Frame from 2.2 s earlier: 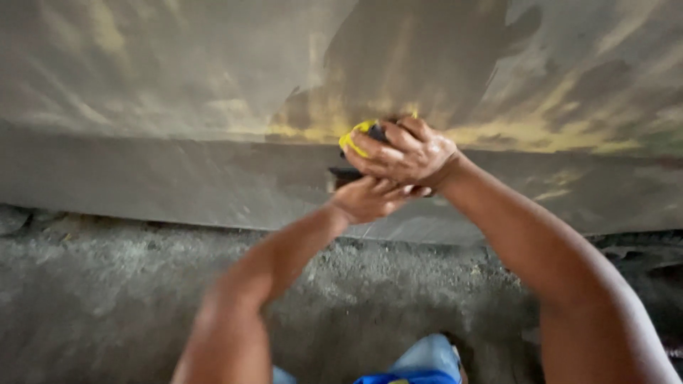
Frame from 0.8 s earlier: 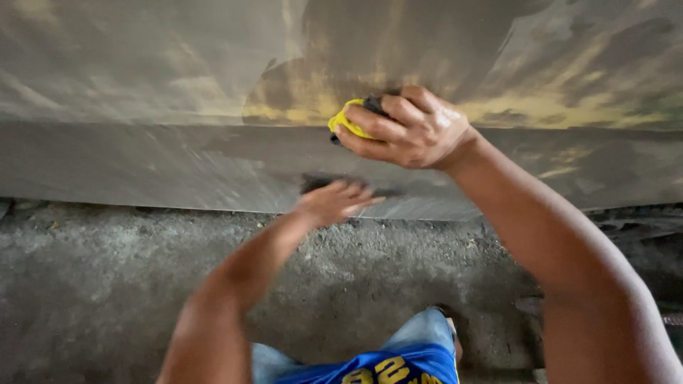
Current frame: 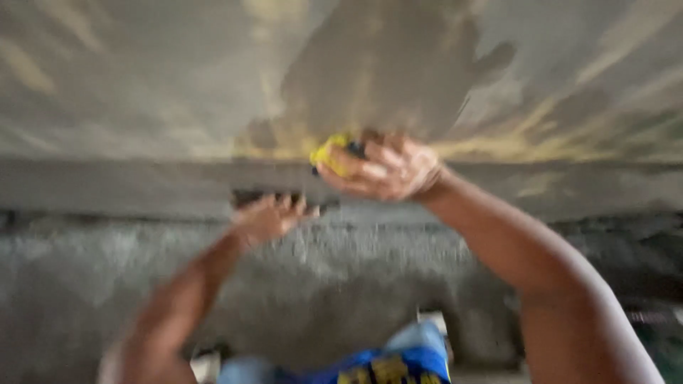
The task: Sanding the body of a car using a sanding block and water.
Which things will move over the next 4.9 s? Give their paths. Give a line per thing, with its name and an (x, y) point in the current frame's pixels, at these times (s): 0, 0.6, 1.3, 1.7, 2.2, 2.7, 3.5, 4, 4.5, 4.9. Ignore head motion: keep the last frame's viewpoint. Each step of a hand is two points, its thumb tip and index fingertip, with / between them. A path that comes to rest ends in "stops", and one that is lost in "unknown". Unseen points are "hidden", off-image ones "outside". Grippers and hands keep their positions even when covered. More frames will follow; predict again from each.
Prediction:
long dark sanding block with sandpaper: (283, 203) (298, 194) (285, 185) (343, 203) (371, 184) (329, 168) (358, 185) (352, 162) (335, 176) (323, 166)
yellow and black cloth: (341, 154) (355, 136) (359, 126) (349, 129) (340, 127) (343, 127) (344, 128) (343, 120) (348, 120) (352, 117)
left hand: (303, 213)/(330, 204) (309, 207)/(335, 201) (295, 200)/(324, 193) (350, 217)/(374, 209) (386, 197)/(407, 188) (345, 188)/(376, 182) (368, 197)/(392, 192) (370, 178)/(390, 176) (365, 193)/(385, 188) (333, 183)/(371, 175)
right hand: (345, 156)/(325, 155) (351, 151)/(331, 144) (355, 137)/(335, 133) (349, 142)/(330, 136) (341, 146)/(322, 139) (344, 142)/(323, 137) (343, 146)/(324, 138) (354, 152)/(330, 130) (357, 133)/(333, 127) (361, 131)/(341, 127)

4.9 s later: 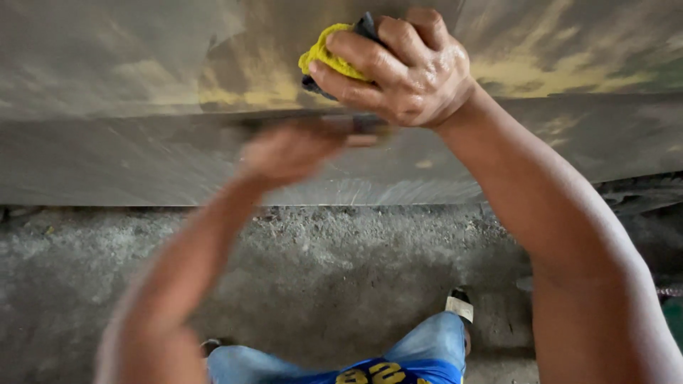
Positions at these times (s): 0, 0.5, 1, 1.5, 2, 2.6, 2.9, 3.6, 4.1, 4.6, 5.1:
long dark sanding block with sandpaper: (315, 130) (377, 165) (360, 147) (321, 146) (276, 163) (272, 168) (361, 171) (335, 171) (309, 161) (406, 236) (568, 274)
yellow and black cloth: (338, 55) (333, 44) (336, 50) (332, 60) (338, 98) (343, 128) (347, 115) (352, 118) (386, 109) (479, 210) (641, 297)
left hand: (327, 149)/(368, 139) (389, 182)/(407, 169) (371, 164)/(394, 161) (325, 168)/(363, 157) (299, 179)/(325, 169) (292, 187)/(319, 173) (379, 187)/(397, 178) (338, 193)/(366, 177) (329, 176)/(350, 159) (415, 221)/(419, 206) (593, 253)/(596, 258)
right hand: (351, 75)/(325, 68) (348, 72)/(318, 63) (342, 76)/(320, 60) (331, 81)/(307, 72) (331, 118)/(309, 110) (344, 143)/(320, 140) (342, 140)/(328, 124) (348, 137)/(331, 133) (376, 126)/(355, 122) (472, 212)/(486, 197) (628, 295)/(663, 290)

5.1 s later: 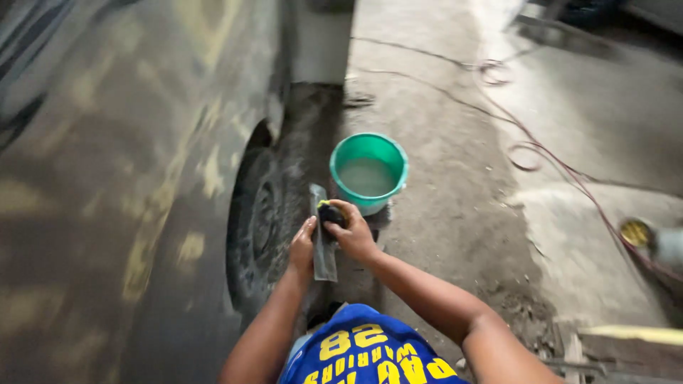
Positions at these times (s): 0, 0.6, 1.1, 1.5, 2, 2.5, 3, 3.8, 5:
long dark sanding block with sandpaper: (322, 235) (367, 200) (377, 188) (372, 201) (386, 252) (392, 242) (393, 233) (392, 247) (397, 248)
yellow and black cloth: (331, 214) (384, 186) (394, 178) (387, 191) (402, 242) (403, 226) (414, 227) (407, 239) (404, 229)
left hand: (309, 219)/(318, 213) (366, 182)/(372, 178) (376, 172)/(382, 170) (375, 189)/(379, 189) (391, 238)/(383, 236) (392, 226)/(395, 231) (393, 217)/(397, 227) (396, 226)/(399, 233) (396, 231)/(404, 237)
right hand: (326, 223)/(331, 201) (382, 189)/(388, 176) (399, 180)/(401, 170) (390, 191)/(393, 184) (396, 239)/(400, 236) (407, 229)/(405, 228) (407, 224)/(410, 227) (400, 235)/(406, 235) (404, 222)/(414, 220)

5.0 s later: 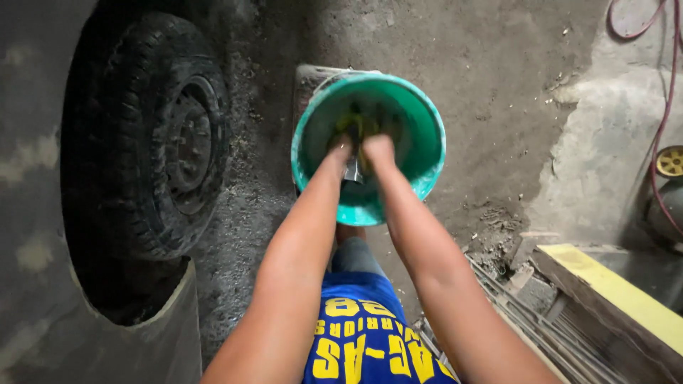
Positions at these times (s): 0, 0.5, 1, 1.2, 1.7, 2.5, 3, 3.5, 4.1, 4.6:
long dark sanding block with sandpaper: (352, 151) (344, 139) (358, 162) (347, 174) (233, 270) outside outside outside outside outside
yellow and black cloth: (365, 132) (361, 146) (387, 138) (377, 158) (241, 280) outside outside outside outside outside
left hand: (349, 122)/(361, 125) (347, 112)/(358, 123) (362, 137)/(368, 126) (359, 151)/(354, 129) (220, 276)/(170, 239) outside outside outside outside outside
right hand: (365, 121)/(381, 109) (361, 148)/(364, 145) (381, 122)/(380, 124) (380, 128)/(375, 134) (225, 281)/(203, 277) outside outside unknown

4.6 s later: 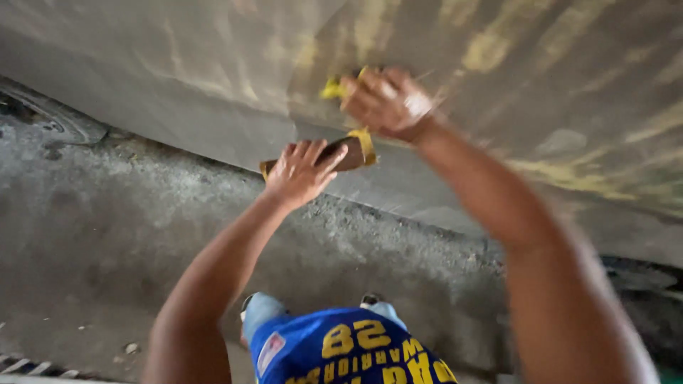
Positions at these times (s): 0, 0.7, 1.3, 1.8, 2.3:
long dark sanding block with sandpaper: (320, 159) (324, 169) (324, 140) (348, 127) (356, 116)
yellow and black cloth: (352, 86) (393, 79) (378, 81) (373, 85) (387, 66)
left hand: (332, 174)/(344, 147) (327, 180)/(354, 167) (326, 146)/(352, 149) (354, 139)/(376, 135) (362, 130)/(381, 122)
right hand: (360, 111)/(346, 101) (400, 95)/(393, 88) (384, 98)/(383, 84) (377, 97)/(371, 87) (393, 75)/(385, 62)

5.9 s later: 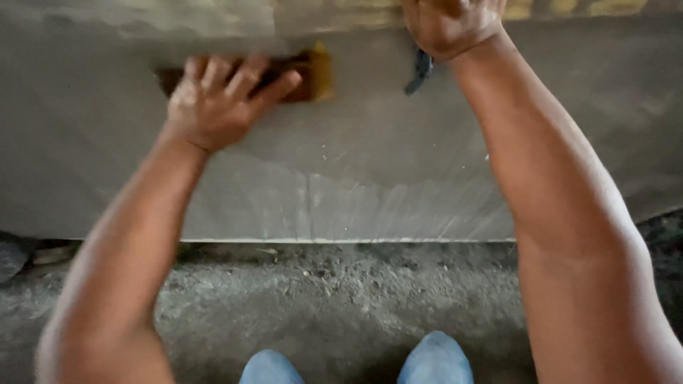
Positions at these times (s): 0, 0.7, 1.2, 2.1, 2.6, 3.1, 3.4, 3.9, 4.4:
long dark sanding block with sandpaper: (245, 81) (264, 124) (295, 173) (312, 60) (285, 42) (269, 49) (285, 42) (345, 121) (371, 98)
yellow and black cloth: (424, 62) (430, 45) (425, 45) (416, 44) (427, 31) (465, 30) (478, 23) (474, 20) (482, 19)
left hand: (260, 95)/(296, 77) (291, 139)/(317, 130) (316, 187)/(345, 176) (323, 87)/(357, 50) (308, 64)/(350, 43) (293, 69)/(325, 45) (301, 67)/(337, 39) (354, 137)/(389, 120) (361, 115)/(404, 88)
right hand: (423, 38)/(423, 37) (452, 106)/(450, 108) unknown

